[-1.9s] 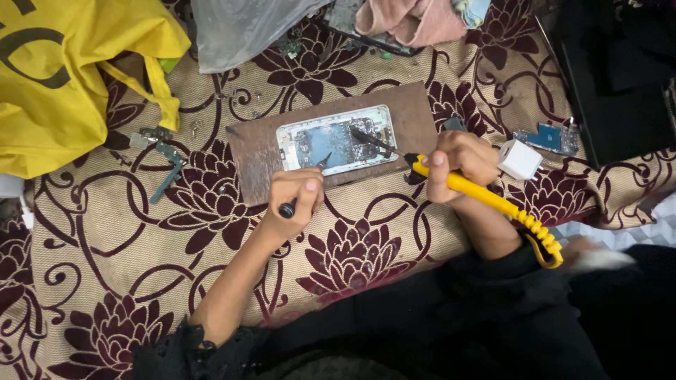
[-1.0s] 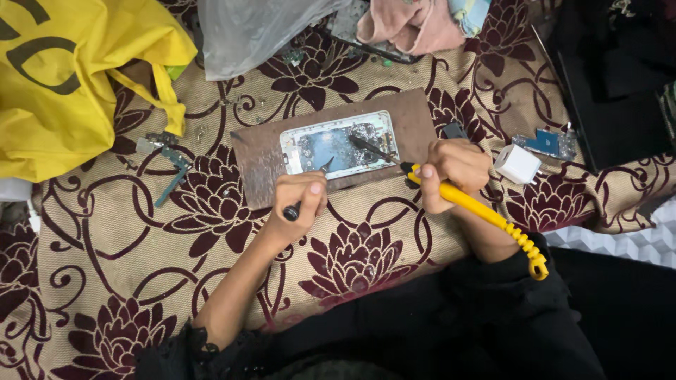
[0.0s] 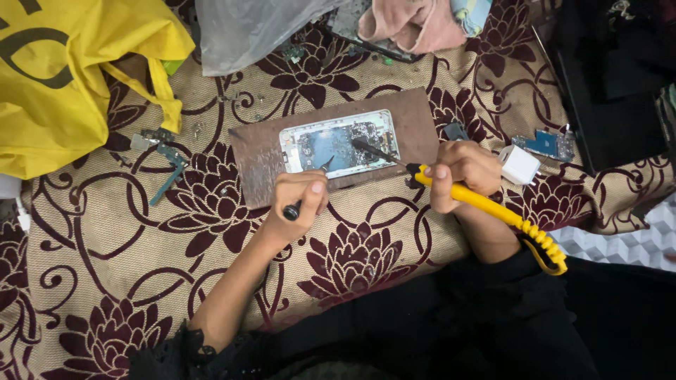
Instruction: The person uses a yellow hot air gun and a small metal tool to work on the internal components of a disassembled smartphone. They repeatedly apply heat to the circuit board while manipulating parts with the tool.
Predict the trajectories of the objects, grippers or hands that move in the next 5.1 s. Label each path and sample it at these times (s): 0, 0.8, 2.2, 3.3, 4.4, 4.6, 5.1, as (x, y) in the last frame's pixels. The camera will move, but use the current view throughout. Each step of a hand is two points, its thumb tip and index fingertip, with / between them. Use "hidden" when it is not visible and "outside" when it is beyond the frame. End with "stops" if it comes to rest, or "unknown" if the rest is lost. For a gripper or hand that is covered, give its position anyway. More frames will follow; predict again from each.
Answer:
yellow soldering iron: (457, 192) (454, 195) (456, 205) (462, 205) (463, 203) (475, 194) (467, 197)
right hand: (439, 159)/(450, 174) (438, 166)/(445, 180) (435, 178)/(444, 189) (447, 177)/(452, 190) (443, 175)/(451, 188) (464, 165)/(463, 178) (450, 166)/(456, 182)

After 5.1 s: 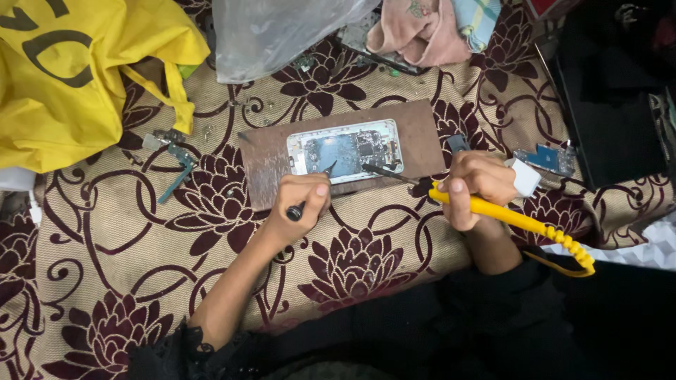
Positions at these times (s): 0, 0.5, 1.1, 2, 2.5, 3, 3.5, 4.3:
yellow soldering iron: (473, 205) (475, 207) (471, 210) (469, 216) (468, 218) (466, 218) (493, 200) (493, 198)
right hand: (457, 173)/(463, 190) (455, 181)/(462, 193) (450, 187)/(459, 196) (449, 194)/(459, 203) (450, 195)/(460, 204) (442, 199)/(456, 207) (481, 174)/(485, 191) (472, 173)/(478, 186)

